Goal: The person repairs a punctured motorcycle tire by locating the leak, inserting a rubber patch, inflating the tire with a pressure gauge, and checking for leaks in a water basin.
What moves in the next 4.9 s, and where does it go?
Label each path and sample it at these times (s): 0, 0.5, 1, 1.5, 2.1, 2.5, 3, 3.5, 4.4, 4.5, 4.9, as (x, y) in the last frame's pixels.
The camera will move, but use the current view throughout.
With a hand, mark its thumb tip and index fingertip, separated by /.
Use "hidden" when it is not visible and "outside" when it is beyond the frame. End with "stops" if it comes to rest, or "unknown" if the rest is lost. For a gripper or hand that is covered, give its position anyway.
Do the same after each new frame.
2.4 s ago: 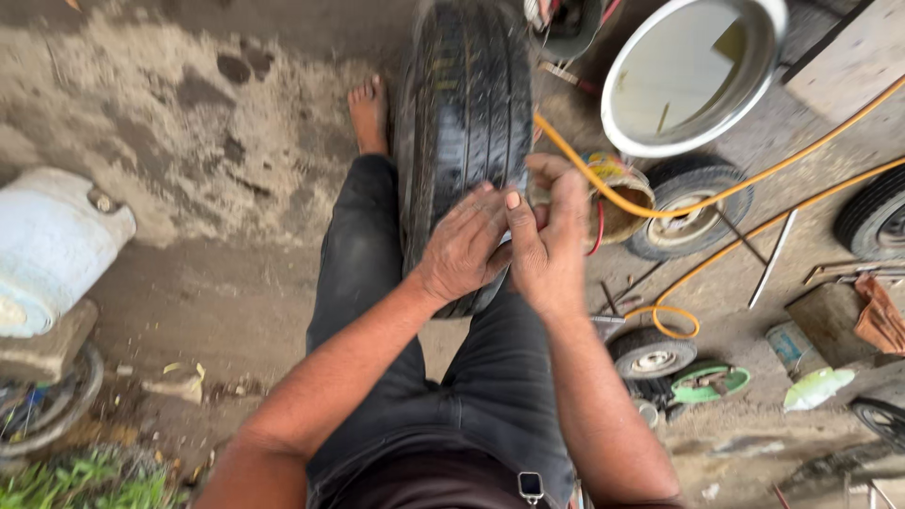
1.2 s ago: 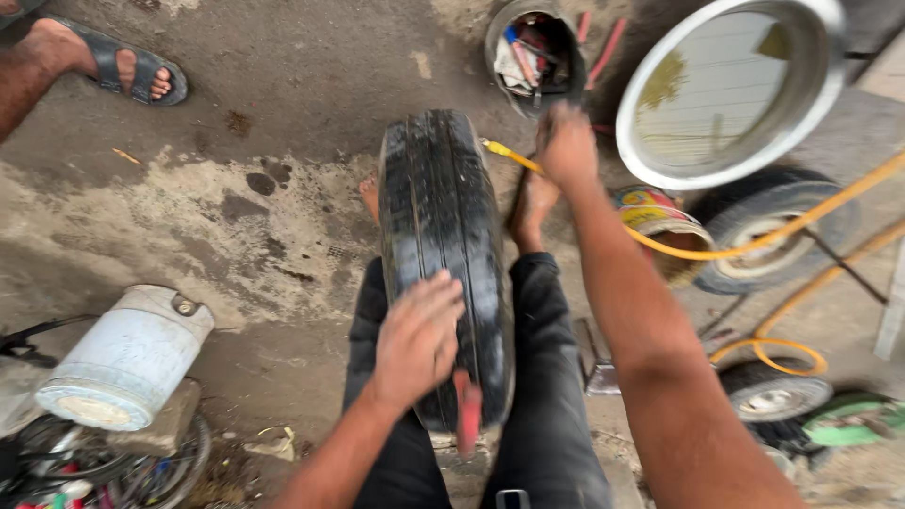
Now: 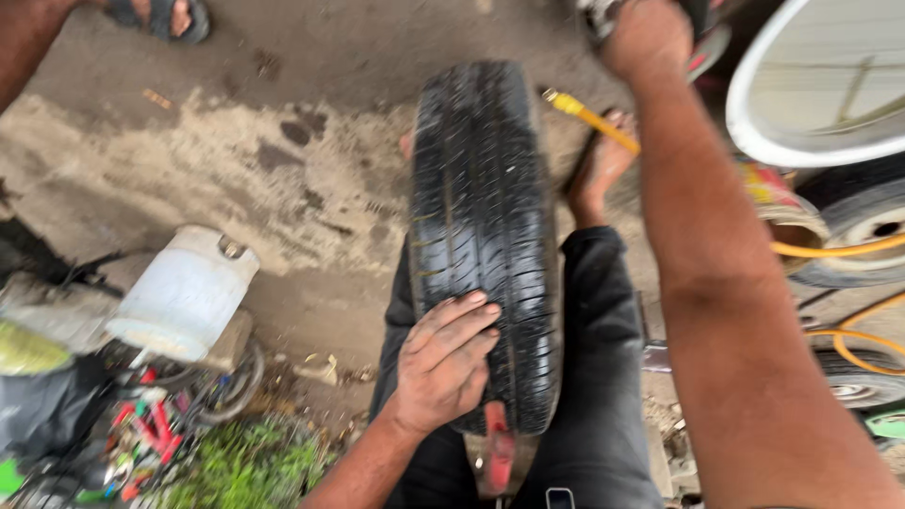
black tire on steel rim: (485, 243) (478, 282) (376, 308) stops
red and grey T-handle plug insertion tool: hidden (714, 221) outside outside outside outside outside outside outside outside outside
card of brown plug strips: hidden (649, 158) outside outside outside outside outside outside outside outside outside
left hand: (481, 345)/(492, 332) (462, 351)/(474, 341) outside outside outside outside outside outside outside outside outside
right hand: (612, 38)/(621, 25) (690, 208)/(673, 219) outside outside outside outside outside outside outside outside outside

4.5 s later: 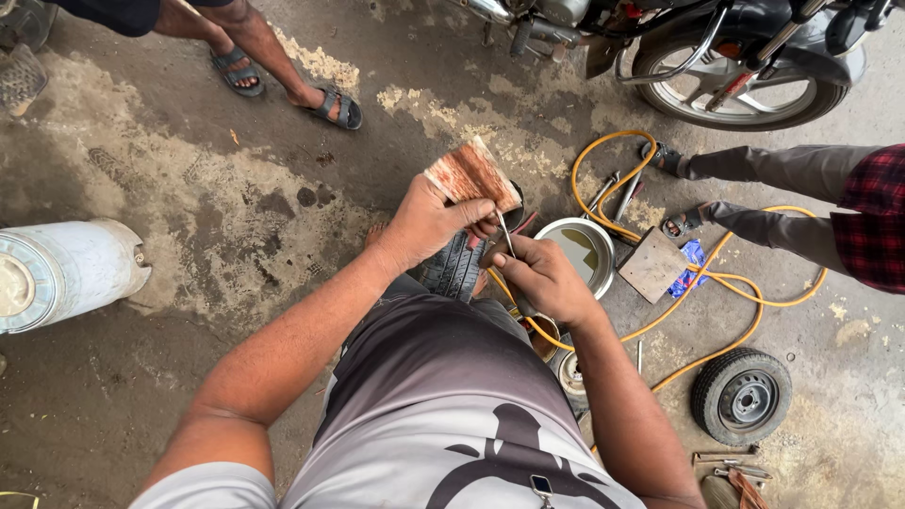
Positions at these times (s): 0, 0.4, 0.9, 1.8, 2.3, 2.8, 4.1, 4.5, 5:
red and grey T-handle plug insertion tool: (518, 280) (514, 286) (532, 264) (592, 301) (566, 288) (594, 248) hidden (598, 297) (540, 327)
card of brown plug strips: (472, 178) (494, 203) (459, 159) (492, 167) (483, 180) (524, 192) (569, 331) (569, 300) (514, 289)
left hand: (491, 203)/(497, 203) (489, 235)/(483, 242) (472, 189)/(471, 223) (502, 196)/(500, 237) (508, 213)/(502, 245) (537, 250)/(534, 248) (553, 368)/(568, 349) (573, 326)/(574, 321) (486, 319)/(477, 305)
right hand: (497, 258)/(489, 271) (499, 289)/(500, 305) (501, 266)/(509, 229) (567, 289)/(577, 270) (536, 275)/(546, 256) (578, 219)/(599, 232) (650, 254)/(641, 256) (581, 294)/(581, 289) (517, 316)/(520, 308)

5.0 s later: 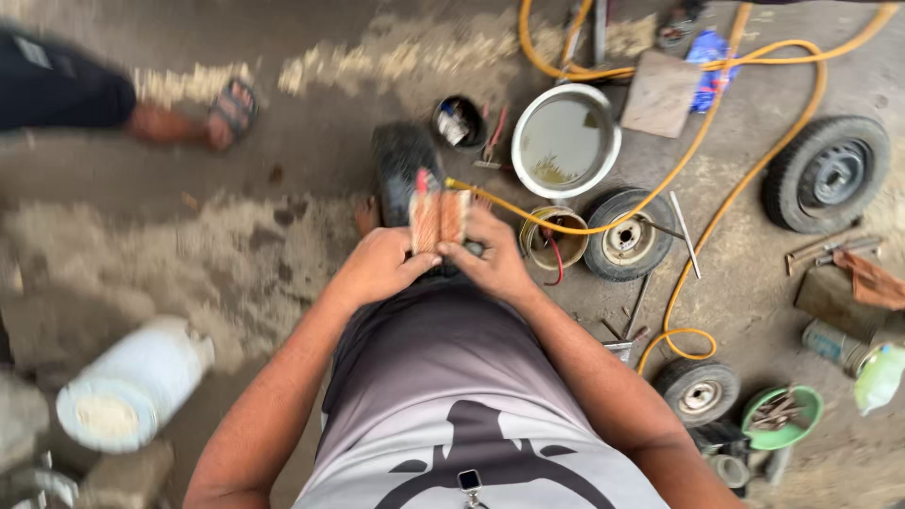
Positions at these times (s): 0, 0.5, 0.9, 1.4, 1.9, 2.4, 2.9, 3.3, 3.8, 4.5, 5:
red and grey T-handle plug insertion tool: (474, 249) (507, 168) (419, 250) (376, 231) (315, 229) (282, 227) (277, 219) (272, 212) (244, 262) (272, 293) (295, 292)
card of brown plug strips: (438, 222) (454, 139) hidden hidden hidden hidden hidden hidden hidden hidden hidden
brown rubber plug strip: hidden (319, 247) hidden hidden hidden hidden hidden hidden (258, 234) (290, 240) (307, 240)
left hand: (429, 262)/(419, 252) (350, 290)/(338, 275) (394, 261)/(400, 250) (424, 283)/(433, 292) (390, 276)/(403, 276) (287, 254)/(289, 254) (312, 236)/(315, 217) (279, 211)/(275, 206) (239, 232)/(251, 238) (290, 255)/(305, 254) (303, 253)/(301, 257)
right hand: (444, 251)/(447, 241) (490, 166)/(501, 160) (415, 275)/(429, 254) (390, 256)/(386, 253) (412, 224)/(407, 212) (500, 261)/(504, 274) (390, 223)/(400, 226) (452, 251)/(462, 252) (430, 196)/(437, 194) (281, 217)/(286, 214) (306, 214)/(307, 213)

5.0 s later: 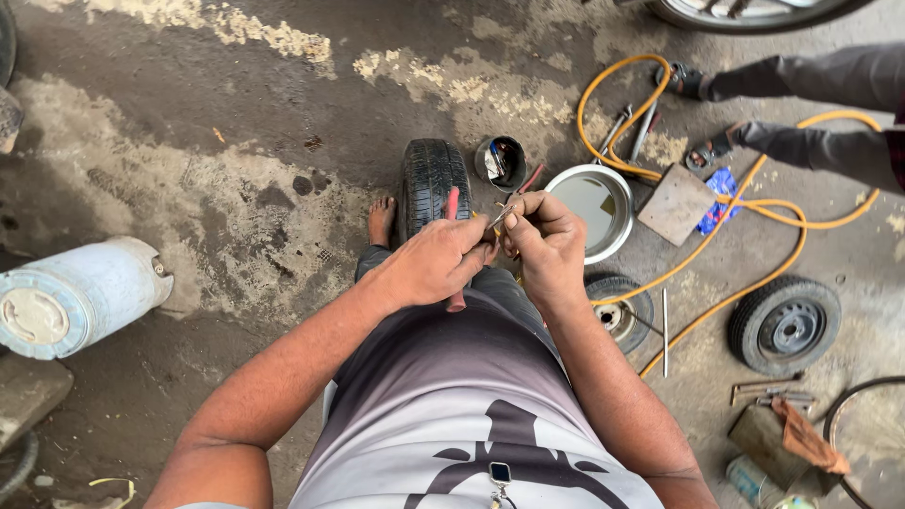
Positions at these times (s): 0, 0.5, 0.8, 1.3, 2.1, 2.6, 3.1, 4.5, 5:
red T-handle reamer: (452, 204) (452, 204) (452, 204) (452, 204) (452, 204) (452, 204) (452, 204) (459, 311) hidden
red and grey T-handle plug insertion tool: (458, 286) (503, 295) (512, 306) (480, 314) (470, 309) (476, 304) (465, 305) (362, 348) (367, 349)
brown rubber plug strip: (496, 240) (535, 249) (556, 260) (559, 259) (534, 260) (551, 251) (528, 261) (350, 290) (359, 290)
left hand: (485, 251)/(477, 253) (523, 262)/(522, 255) (547, 272)/(554, 266) (520, 294)/(517, 294) (508, 300)/(497, 299) (511, 286)/(509, 291) (505, 289)/(498, 296) (366, 319)/(362, 324) (371, 308)/(366, 311)
right hand: (511, 216)/(510, 215) (549, 242)/(545, 241) (570, 243)/(563, 240) (562, 261)/(566, 268) (539, 242)/(537, 243) (572, 236)/(552, 229) (534, 245)/(525, 247) (447, 313)/(453, 313) (483, 320)/(496, 321)

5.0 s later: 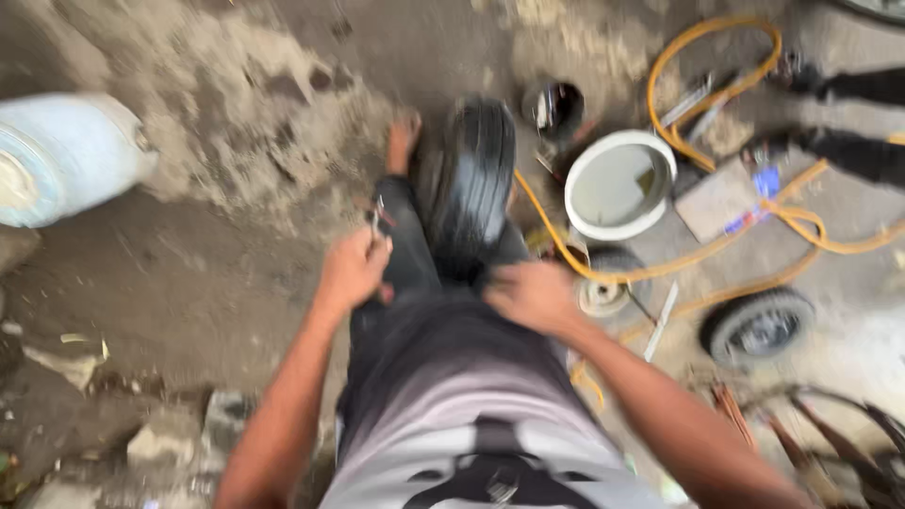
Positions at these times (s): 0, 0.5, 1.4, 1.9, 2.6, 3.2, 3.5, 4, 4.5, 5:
red and grey T-handle plug insertion tool: (380, 274) (449, 218) (497, 238) (490, 222) (495, 237) (494, 242) (494, 243) (497, 254) (488, 255) (489, 254)
brown rubber plug strip: (376, 209) (443, 160) (486, 222) (494, 197) (497, 216) (498, 227) hidden hidden hidden hidden
left hand: (388, 231)/(382, 234) (459, 217)/(450, 206) (431, 179)/(426, 172) (494, 208)/(480, 223) (509, 229)/(502, 249) (512, 228)/(502, 246) (512, 232)/(501, 249) (529, 244)/(496, 254) (522, 242)/(495, 265) (521, 241)/(495, 261)
right hand: (503, 258)/(516, 259) (554, 203)/(574, 168) (497, 244)/(495, 230) (489, 232)/(492, 219) (492, 240)/(496, 237) (490, 245)/(497, 239) (490, 246)/(502, 239) (489, 255)/(499, 253) (484, 264)/(491, 263) (482, 264)/(490, 268)

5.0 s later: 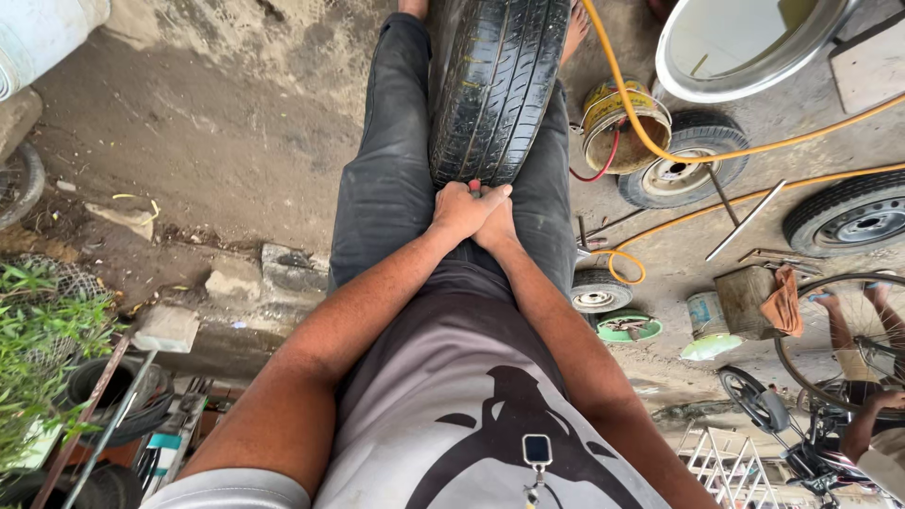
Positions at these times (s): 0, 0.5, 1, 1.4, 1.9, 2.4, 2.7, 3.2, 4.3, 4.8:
black tire on steel rim: (498, 82) (515, 58) (548, 159) (493, 68) (506, 67) (513, 89) (477, 55) (363, 24) (362, 39) (375, 42)
red and grey T-handle plug insertion tool: (475, 188) (491, 201) (516, 283) (729, 242) outside hidden hidden hidden hidden hidden
left hand: (505, 189)/(475, 204) (494, 179)/(518, 135) (515, 207)/(563, 190) (470, 172)/(523, 103) (442, 95)/(435, 79) (464, 40)/(473, 59) (402, 16)/(442, 31) outside outside/(378, 5) outside/(377, 2)
right hand: (462, 203)/(473, 207) (472, 224)/(497, 194) (475, 329)/(489, 332) (693, 241)/(703, 238) (601, 135)/(594, 134) (510, 192)/(524, 167) (462, 209)/(499, 171) (580, 136)/(590, 130) outside unknown

